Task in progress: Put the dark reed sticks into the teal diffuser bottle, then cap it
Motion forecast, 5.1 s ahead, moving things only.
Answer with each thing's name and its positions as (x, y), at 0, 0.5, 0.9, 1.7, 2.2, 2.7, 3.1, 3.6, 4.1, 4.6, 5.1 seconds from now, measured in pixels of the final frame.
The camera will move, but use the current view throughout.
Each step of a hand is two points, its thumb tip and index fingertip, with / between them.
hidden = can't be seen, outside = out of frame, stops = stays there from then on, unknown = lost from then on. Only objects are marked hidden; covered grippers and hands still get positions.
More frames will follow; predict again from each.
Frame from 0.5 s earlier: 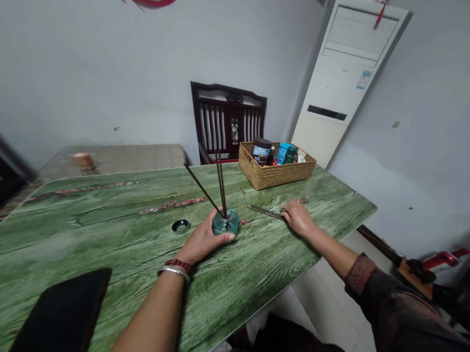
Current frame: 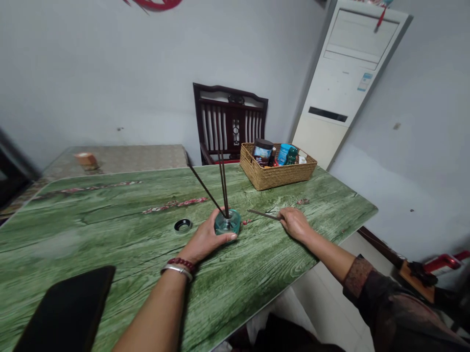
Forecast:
dark reed stick: (269, 215) (270, 209) (275, 167) (225, 185) stops
dark reed stick: (269, 216) (269, 216) (269, 216) (269, 216) (269, 216) (269, 216) (268, 215) (259, 166) (227, 183) stops
right hand: (282, 221)/(279, 219) (282, 213)/(278, 212) (270, 177)/(272, 175) (232, 201)/(233, 196) (282, 218)/(280, 219) (280, 222)/(279, 223) (281, 218)/(277, 219) (250, 177)/(254, 174) (228, 202)/(229, 199) (280, 223)/(278, 222) (283, 215)/(281, 215)

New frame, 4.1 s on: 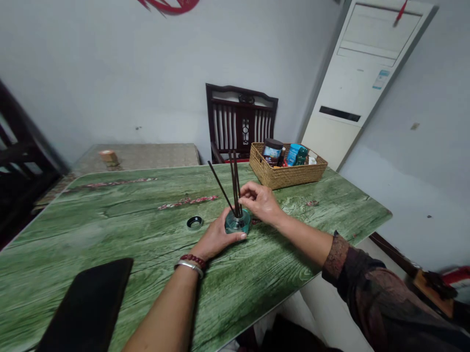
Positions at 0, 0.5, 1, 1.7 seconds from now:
dark reed stick: (276, 222) (276, 222) (276, 210) (260, 167)
right hand: (238, 201)/(240, 198) (289, 223)/(286, 222) (292, 215)/(290, 216) (251, 182)/(256, 181)

